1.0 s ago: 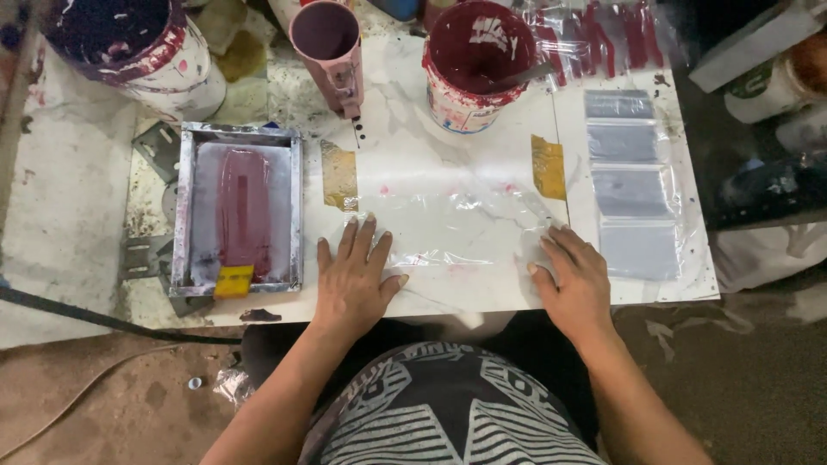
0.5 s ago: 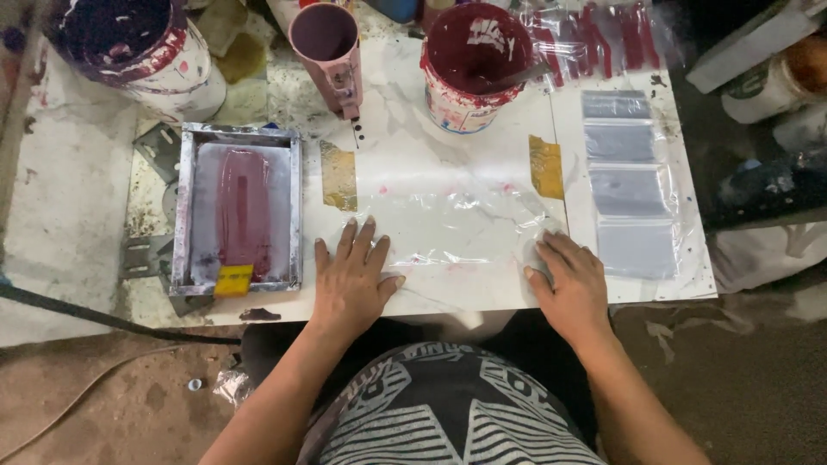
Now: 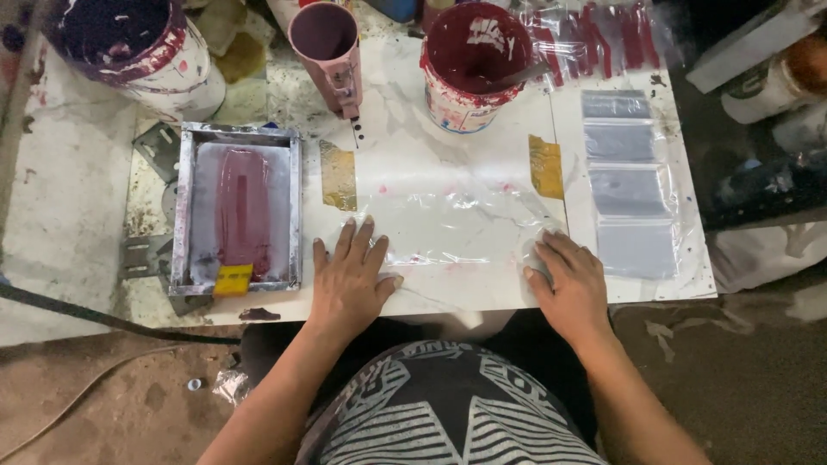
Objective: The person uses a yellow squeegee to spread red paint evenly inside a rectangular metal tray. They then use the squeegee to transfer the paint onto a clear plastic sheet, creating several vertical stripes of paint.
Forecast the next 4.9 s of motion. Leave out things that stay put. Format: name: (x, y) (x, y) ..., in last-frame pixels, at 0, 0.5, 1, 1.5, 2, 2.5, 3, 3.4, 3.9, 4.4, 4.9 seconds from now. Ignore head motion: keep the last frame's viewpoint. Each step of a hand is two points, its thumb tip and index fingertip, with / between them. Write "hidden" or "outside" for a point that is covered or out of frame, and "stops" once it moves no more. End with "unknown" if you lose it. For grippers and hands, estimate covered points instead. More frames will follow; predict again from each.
left hand: (397, 278)/(385, 241) (393, 279)/(382, 241) (398, 276)/(381, 233) (401, 279)/(384, 241) (398, 279)/(382, 241) (396, 279)/(383, 241) (396, 280)/(381, 242) (400, 277)/(380, 240) (398, 278)/(380, 241) (397, 279)/(381, 241) (308, 226)/(288, 214)

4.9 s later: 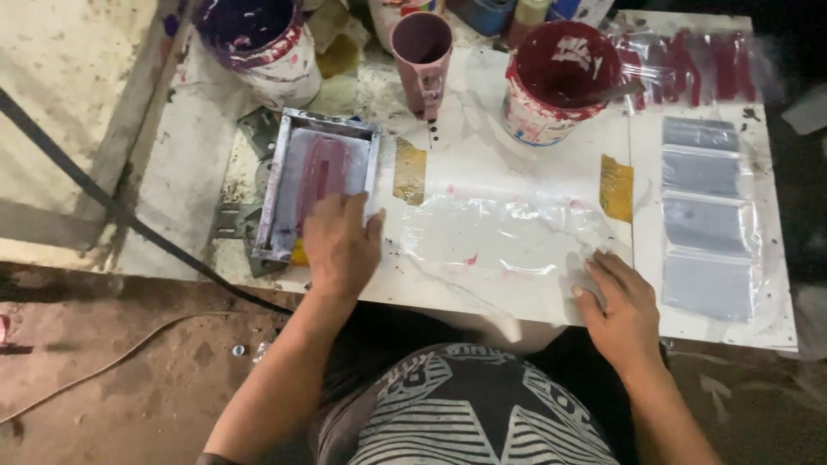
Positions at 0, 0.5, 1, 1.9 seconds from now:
rectangular metal screen tray with red paint: (318, 189) (318, 189) (322, 187) (505, 228)
yellow squeegee: (298, 253) (298, 253) (313, 250) (491, 296)
left hand: (382, 212)/(367, 198) (271, 196)/(250, 200) (267, 206)/(264, 209) (453, 239)/(440, 243)
right hand: (578, 284)/(587, 262) (553, 270)/(560, 250) (555, 276)/(560, 258) (570, 291)/(569, 282)

